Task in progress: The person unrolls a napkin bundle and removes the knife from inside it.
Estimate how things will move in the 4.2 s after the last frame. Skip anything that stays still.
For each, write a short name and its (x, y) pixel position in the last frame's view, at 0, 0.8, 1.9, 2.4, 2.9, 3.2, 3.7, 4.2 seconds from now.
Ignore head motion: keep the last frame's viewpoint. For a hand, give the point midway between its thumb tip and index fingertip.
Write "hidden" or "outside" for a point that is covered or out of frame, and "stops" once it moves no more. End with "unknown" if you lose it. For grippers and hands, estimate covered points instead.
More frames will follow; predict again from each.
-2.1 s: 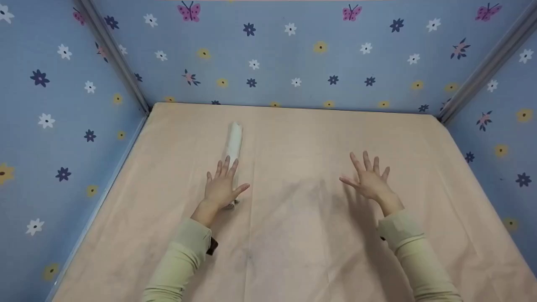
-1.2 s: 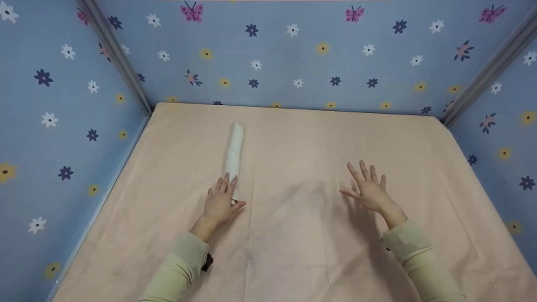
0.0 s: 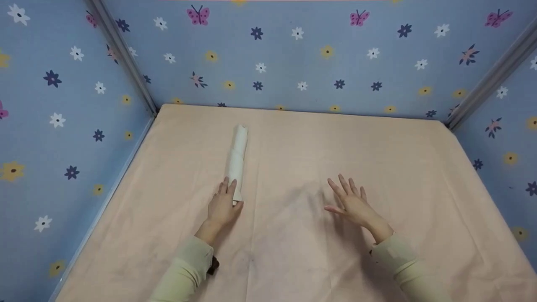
left hand: (233, 186) (227, 185) (211, 187) (202, 188) (193, 189) (190, 189) (195, 188) (208, 192)

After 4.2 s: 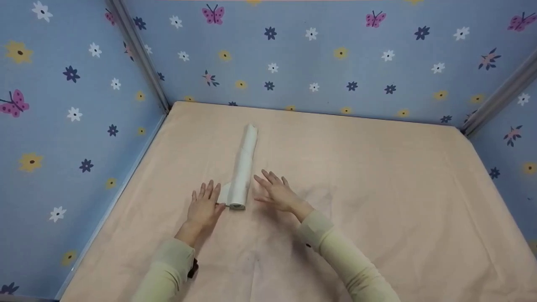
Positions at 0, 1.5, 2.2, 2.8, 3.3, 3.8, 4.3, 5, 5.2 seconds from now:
white cloth napkin: (243, 168) hidden (244, 168) (247, 167) (250, 167) (252, 167) stops

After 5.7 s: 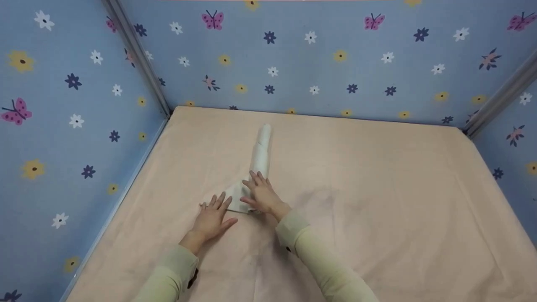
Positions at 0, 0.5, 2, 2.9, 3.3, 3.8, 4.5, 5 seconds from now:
white cloth napkin: (258, 171) (259, 172) (261, 173) (264, 174) (265, 175) stops
right hand: (236, 186) (235, 189) (246, 192) (256, 190) (261, 190) (269, 190) (263, 187) (255, 185)

